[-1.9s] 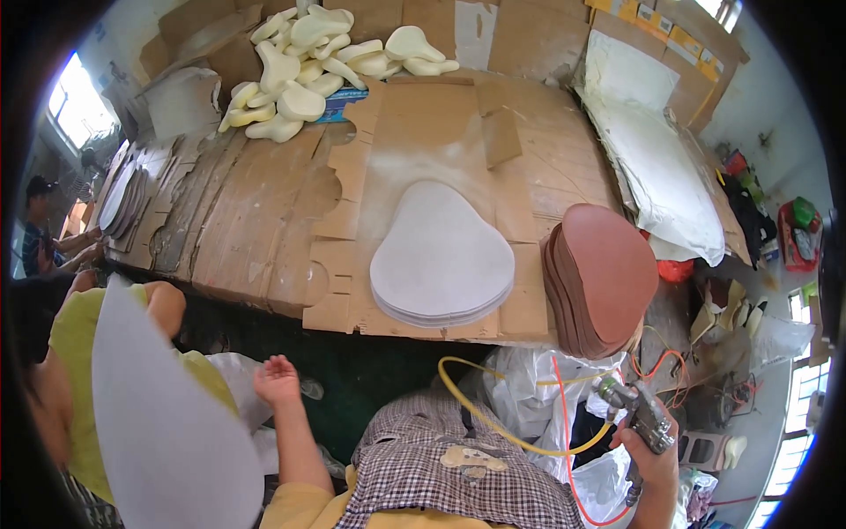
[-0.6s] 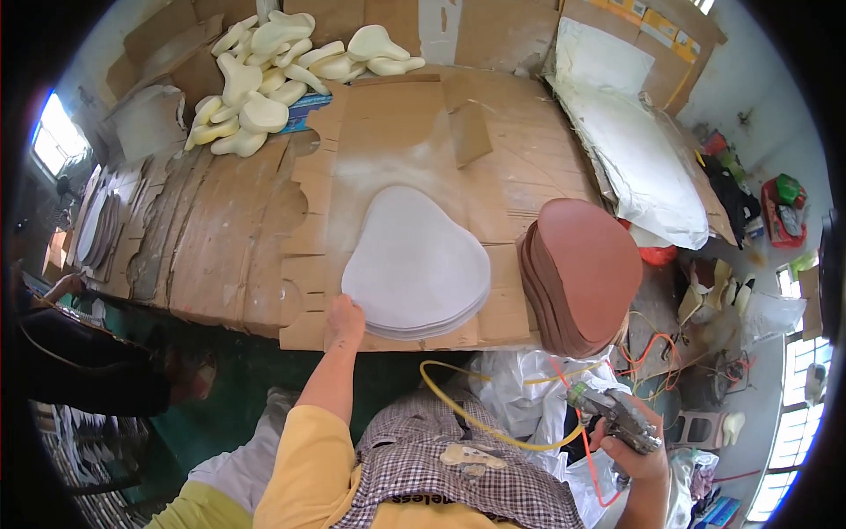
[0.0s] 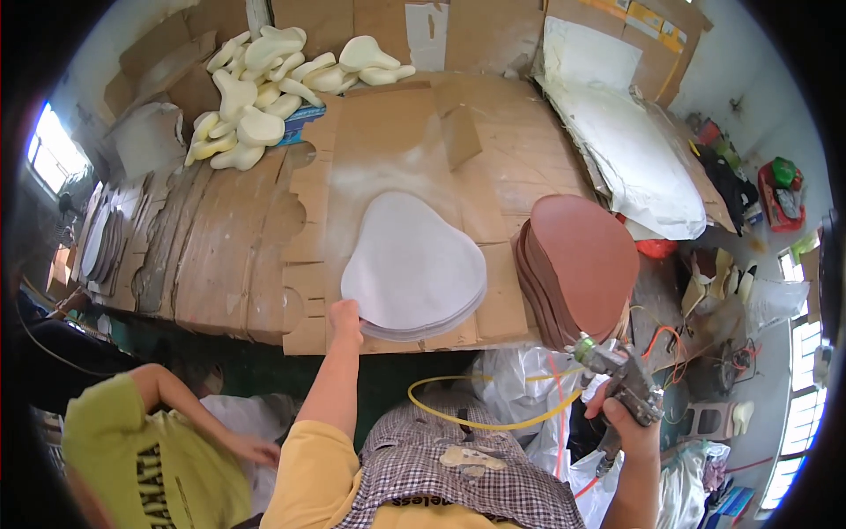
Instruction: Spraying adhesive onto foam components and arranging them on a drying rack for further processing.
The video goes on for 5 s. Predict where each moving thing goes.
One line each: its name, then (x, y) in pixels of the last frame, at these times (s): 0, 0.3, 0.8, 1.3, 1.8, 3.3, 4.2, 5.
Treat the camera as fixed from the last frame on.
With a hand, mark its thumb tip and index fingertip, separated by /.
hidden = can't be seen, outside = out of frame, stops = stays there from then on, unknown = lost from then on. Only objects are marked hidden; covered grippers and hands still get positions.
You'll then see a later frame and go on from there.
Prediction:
metal spray gun with hoses: (627, 378) (615, 407) (611, 430) (621, 444) (623, 393) (621, 378) (617, 378) (623, 385)
grey saddle-shaped cover sheet: (412, 264) (412, 263) (283, 301) (192, 347) hidden hidden hidden hidden
grey saddle-shaped cover sheet: hidden hidden (412, 268) (412, 268) (412, 268) (412, 268) (416, 260) (331, 246)
left hand: (356, 301)/(355, 299) (374, 305)/(368, 294) (264, 300)/(254, 281) (209, 353)/(202, 342) (274, 392)/(285, 386) (343, 314)/(345, 317) (358, 305)/(357, 304) (299, 266)/(293, 245)
right hand: (603, 413)/(610, 367) (597, 436)/(600, 390) (600, 454)/(604, 407) (602, 469)/(606, 422) (603, 413)/(611, 367) (602, 405)/(605, 361) (606, 400)/(606, 361) (613, 409)/(613, 366)

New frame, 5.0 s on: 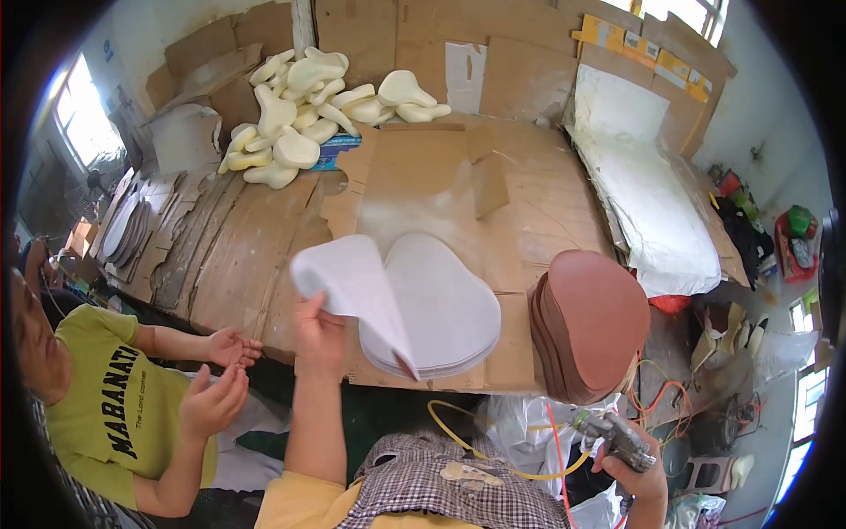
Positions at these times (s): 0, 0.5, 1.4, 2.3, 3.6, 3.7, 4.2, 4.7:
metal spray gun with hoses: (619, 439) (614, 470) (595, 467) (606, 445) (615, 453) (622, 456) (635, 467) (594, 453)
grey saddle-shaped cover sheet: (357, 287) (219, 371) hidden hidden hidden hidden hidden hidden
grey saddle-shaped cover sheet: (438, 305) (438, 305) (438, 305) (425, 306) (423, 307) (419, 306) (256, 335) (240, 359)
left hand: (321, 296)/(317, 274) (217, 376)/(208, 372) (305, 381)/(311, 383) (366, 342)/(361, 333) (393, 335)/(383, 320) (389, 319)/(379, 299) (229, 342)/(219, 323) (235, 409)/(231, 406)
right hand: (606, 461)/(611, 421) (598, 496)/(603, 454) (575, 495)/(582, 453) (593, 470)/(600, 427) (592, 478)/(602, 441) (602, 481)/(612, 437) (613, 490)/(626, 445) (568, 480)/(582, 430)

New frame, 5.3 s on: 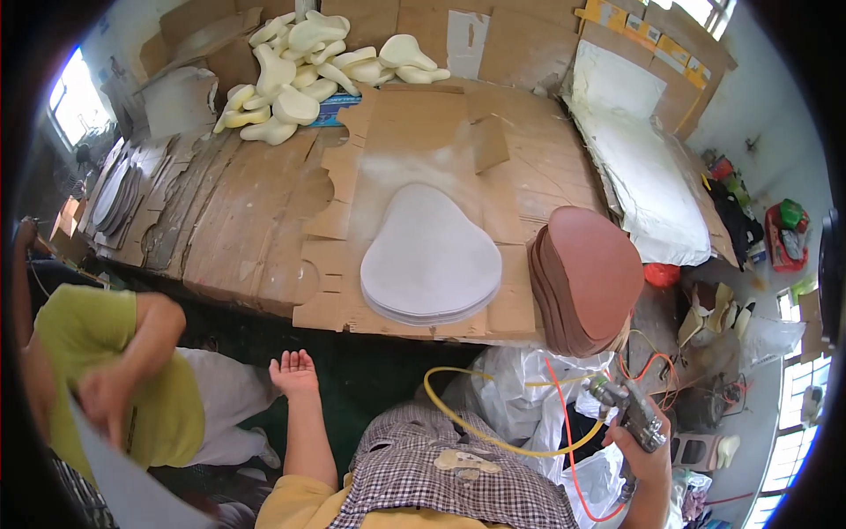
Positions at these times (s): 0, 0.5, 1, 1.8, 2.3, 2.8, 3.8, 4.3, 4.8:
metal spray gun with hoses: (633, 410) (614, 356) (625, 363) (622, 403) (622, 397) (636, 393) (630, 386) (631, 424) (634, 359)
grey saddle-shaped cover sheet: (431, 254) (431, 254) (431, 254) (433, 251) (435, 251) (422, 245) (159, 449) hidden hidden
left hand: (271, 359)/(285, 351) (311, 333)/(319, 332) (362, 299)/(361, 296) (374, 292)/(371, 291) (382, 289)/(374, 282) (359, 259)/(348, 236) (241, 364)/(256, 348) (276, 343)/(290, 338) (331, 316)/(336, 318)
right hand: (614, 430)/(622, 393) (593, 379)/(602, 337) (609, 388)/(612, 353) (606, 428)/(610, 393) (605, 419)/(609, 380) (620, 415)/(624, 375) (609, 412)/(616, 368) (616, 442)/(624, 404) (614, 378)/(620, 341)

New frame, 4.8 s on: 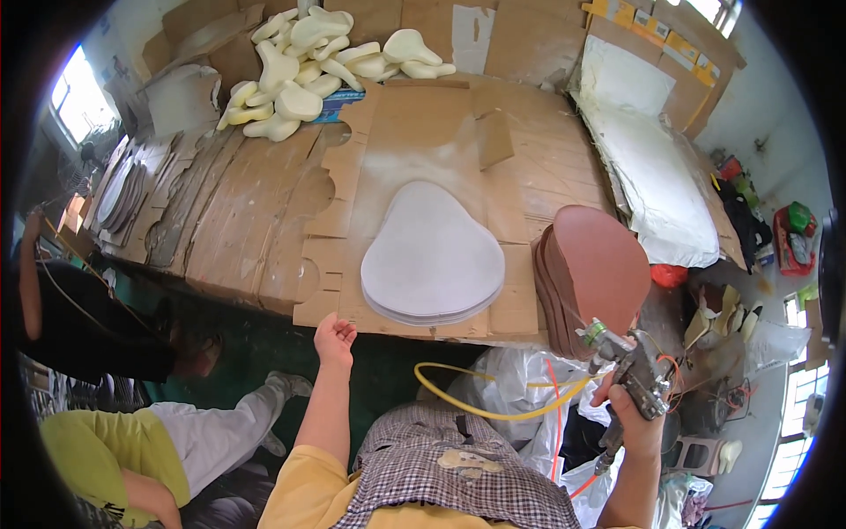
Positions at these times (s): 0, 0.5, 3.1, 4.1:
metal spray gun with hoses: (634, 369) (626, 397) (632, 383) (625, 354)
grey saddle-shaped cover sheet: (432, 254) (438, 251) (167, 459) hidden
left hand: (330, 315)/(335, 316) (373, 294)/(368, 284) (222, 374)/(232, 359) (340, 316)/(344, 312)
right hand: (613, 389)/(622, 350) (607, 422)/(614, 377) (610, 405)/(619, 364) (603, 376)/(613, 338)

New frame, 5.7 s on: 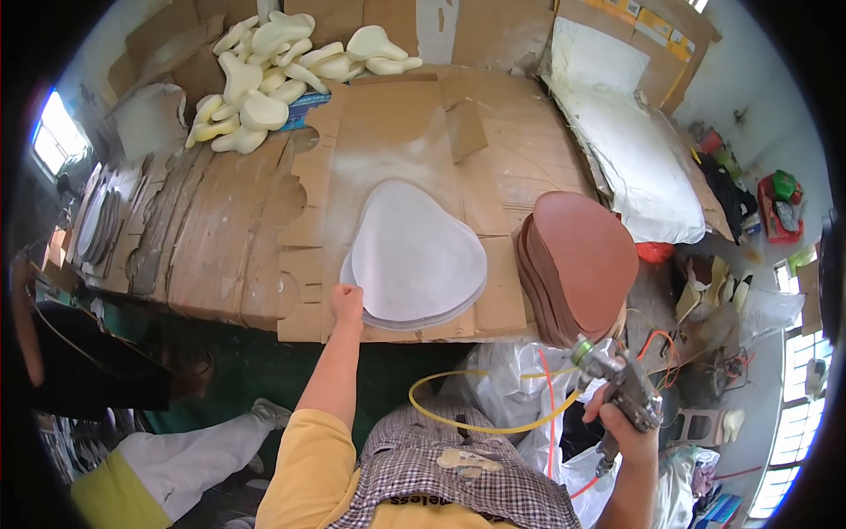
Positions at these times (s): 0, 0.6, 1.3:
metal spray gun with hoses: (625, 382) (633, 412) (637, 425)
grey saddle-shaped cover sheet: (416, 254) (415, 250) (219, 344)
left hand: (360, 291)/(357, 289) (371, 273)/(357, 261) (189, 316)/(180, 309)
right hand: (599, 418)/(606, 374) (616, 441)/(622, 396) (620, 451)/(624, 408)

